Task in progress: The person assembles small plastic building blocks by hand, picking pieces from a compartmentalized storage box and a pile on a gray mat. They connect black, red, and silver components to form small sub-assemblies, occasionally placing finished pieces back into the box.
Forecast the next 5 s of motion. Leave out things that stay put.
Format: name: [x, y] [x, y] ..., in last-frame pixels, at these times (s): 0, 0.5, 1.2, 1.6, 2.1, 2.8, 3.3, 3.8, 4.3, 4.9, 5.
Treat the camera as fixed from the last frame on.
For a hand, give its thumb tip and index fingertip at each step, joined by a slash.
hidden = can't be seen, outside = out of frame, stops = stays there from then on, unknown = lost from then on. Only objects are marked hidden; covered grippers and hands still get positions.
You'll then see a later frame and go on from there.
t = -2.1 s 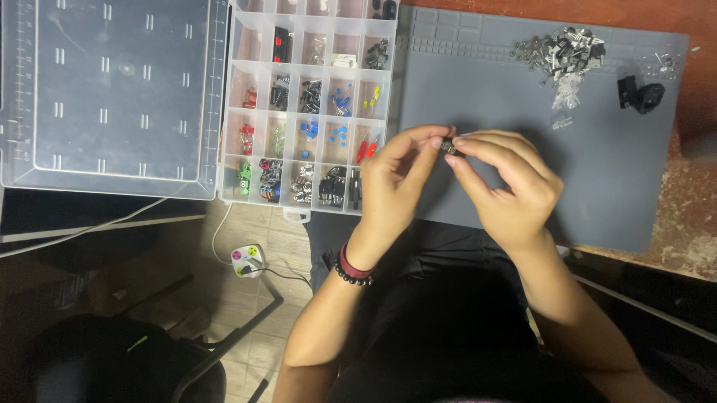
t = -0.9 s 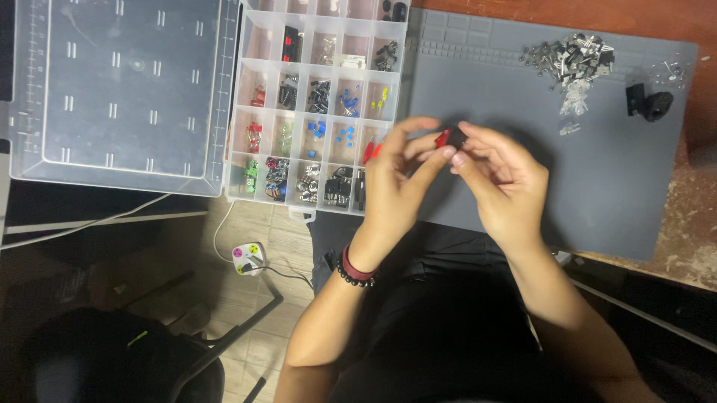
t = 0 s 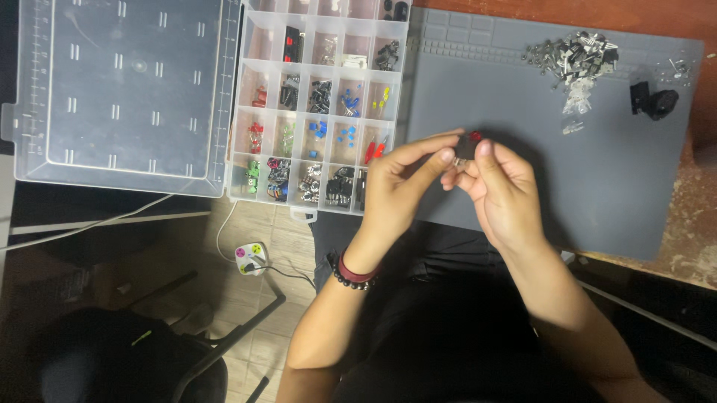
black and red rocker switch: [468, 144] [464, 145] [459, 147] [457, 144] [458, 139] [457, 150] [452, 155] [457, 155] [472, 156] [453, 159] [452, 157]
left hand: [455, 153]/[458, 135] [447, 151]/[455, 139] [455, 151]/[456, 124] [454, 144]/[451, 120] [453, 147]/[446, 119] [450, 151]/[454, 124] [448, 158]/[445, 136] [441, 154]/[442, 144] [464, 177]/[459, 144] [461, 172]/[466, 145] [459, 167]/[465, 138]
right hand: [484, 144]/[453, 146] [446, 165]/[450, 144] [475, 149]/[468, 143] [451, 160]/[467, 133] [474, 148]/[467, 140] [457, 154]/[468, 143] [444, 164]/[458, 133] [458, 160]/[459, 154] [484, 157]/[449, 151] [461, 149]/[443, 162] [469, 141]/[445, 145]

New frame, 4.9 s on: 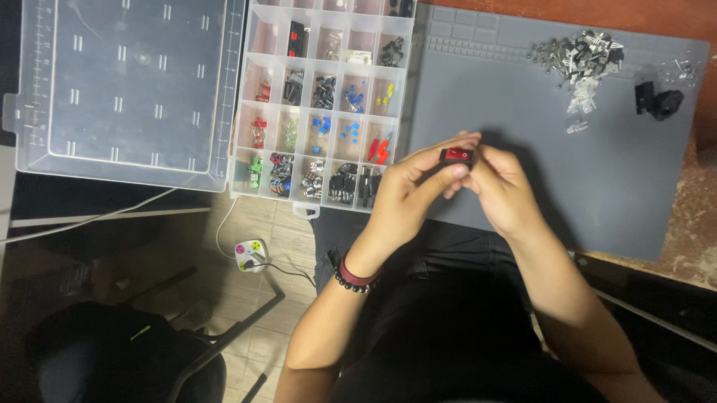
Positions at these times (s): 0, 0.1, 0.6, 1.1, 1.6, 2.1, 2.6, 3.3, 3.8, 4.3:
black and red rocker switch: [457, 157] [456, 154] [436, 137] [255, 20] [253, 32] [268, 41] stops
black rectangular connector: [644, 97] [644, 97] [644, 97] [644, 97] [644, 97] [652, 94] [628, 72] [432, 151] [434, 152] [450, 157]
left hand: [466, 169]/[472, 142] [464, 164]/[471, 135] [439, 154]/[434, 131] [253, 26]/[243, 11] [265, 30]/[260, 33] [262, 26]/[264, 28] [298, 73]/[301, 68] [434, 161]/[429, 141] [424, 152]/[427, 134] [419, 148]/[438, 148]
right hand: [465, 147]/[447, 159] [473, 138]/[449, 142] [453, 155]/[451, 149] [539, 150]/[536, 145] [639, 153]/[640, 154] [633, 114]/[664, 85] [630, 85]/[630, 83] [440, 160]/[446, 146] [433, 172]/[449, 147] [440, 176]/[463, 143]

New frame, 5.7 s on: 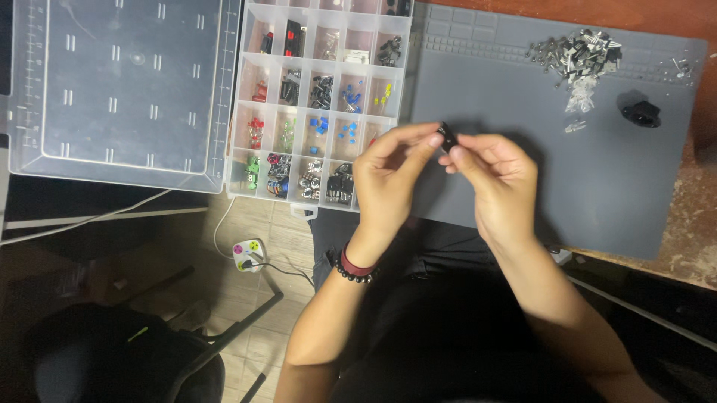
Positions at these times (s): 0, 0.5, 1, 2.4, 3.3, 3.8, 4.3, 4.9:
black rectangular connector: [447, 138] [442, 143] [431, 134] [451, 154] [440, 147] [431, 148] [438, 147] [432, 157]
left hand: [445, 138]/[437, 122] [450, 159]/[439, 119] [435, 142]/[425, 120] [459, 169]/[454, 139] [442, 151]/[435, 125] [418, 133]/[422, 129] [436, 155]/[425, 127] [425, 148]/[421, 145]
right hand: [454, 151]/[459, 140] [453, 147]/[446, 145] [435, 159]/[435, 149] [464, 143]/[469, 132] [447, 156]/[441, 147] [443, 152]/[436, 150] [454, 147]/[435, 171] [424, 169]/[439, 144]

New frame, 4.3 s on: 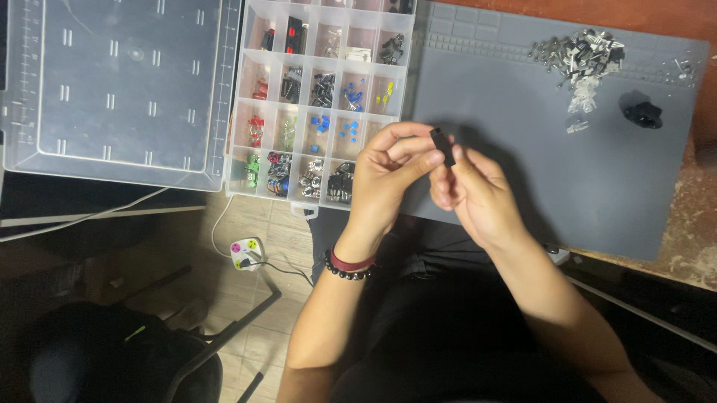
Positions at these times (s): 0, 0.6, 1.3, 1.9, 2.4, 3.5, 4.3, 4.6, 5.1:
black rectangular connector: [443, 147] [436, 156] [449, 149] [355, 94] [263, 19] [267, 28] stops
black flanged power socket: [643, 114] [643, 114] [643, 114] [643, 114] [643, 114] [649, 96] [440, 142] [444, 147] [458, 142]
left hand: [440, 155]/[429, 126] [429, 147]/[425, 144] [432, 152]/[427, 139] [367, 107]/[350, 90] [258, 21]/[256, 36] [311, 47]/[310, 38] [443, 156]/[444, 109] [440, 149]/[449, 121] [446, 151]/[446, 125]
right hand: [458, 147]/[438, 171] [428, 169]/[443, 144] [462, 153]/[467, 135] [463, 160]/[464, 152] [621, 126]/[617, 130] [637, 115]/[648, 96] [449, 174]/[463, 134] [446, 168]/[450, 144] [466, 155]/[469, 139]

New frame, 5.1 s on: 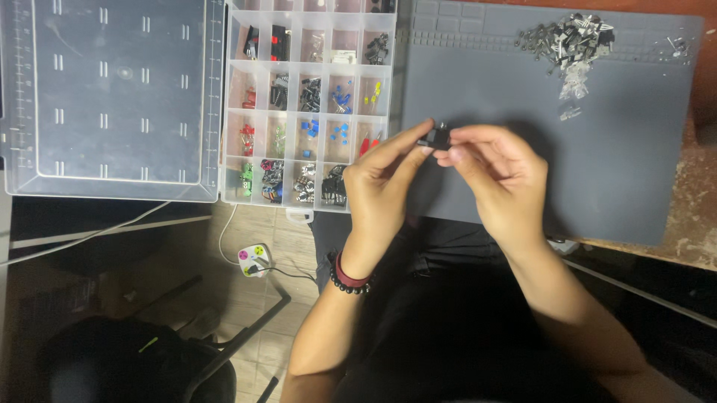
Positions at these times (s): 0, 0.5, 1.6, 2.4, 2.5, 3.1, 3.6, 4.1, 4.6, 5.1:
black flanged power socket: [437, 139] [446, 141] [447, 147] [434, 140] [438, 136] [457, 141] [434, 142] [454, 137] stops
left hand: [432, 148]/[429, 122] [444, 154]/[436, 129] [428, 151]/[429, 140] [425, 144]/[415, 129] [429, 146]/[416, 133] [447, 155]/[442, 143] [433, 145]/[428, 124] [454, 155]/[456, 137] [452, 154]/[450, 137] [443, 150]/[437, 132]
right hand: [452, 150]/[455, 134] [450, 153]/[471, 122] [443, 160]/[461, 132] [443, 153]/[451, 126] [447, 150]/[457, 129] [491, 128]/[482, 127] [445, 159]/[450, 125] [461, 146]/[476, 130] [458, 147]/[471, 126] [448, 154]/[469, 134]

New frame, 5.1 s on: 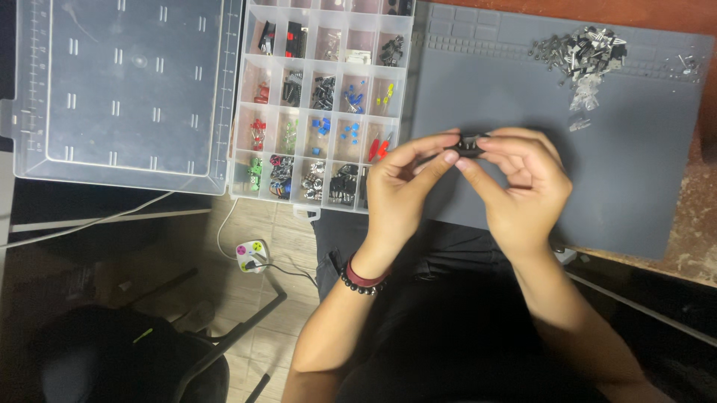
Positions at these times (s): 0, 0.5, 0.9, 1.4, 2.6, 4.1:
black flanged power socket: [468, 146] [459, 148] [457, 149] [472, 145] [459, 147] [260, 28]
left hand: [457, 154]/[452, 136] [465, 160]/[449, 135] [450, 145]/[454, 133] [469, 156]/[465, 129] [464, 162]/[461, 132] [259, 41]/[250, 37]
right hand: [462, 159]/[484, 140] [458, 159]/[472, 153] [456, 160]/[471, 146] [470, 148]/[502, 108] [469, 152]/[469, 138] [527, 175]/[534, 169]

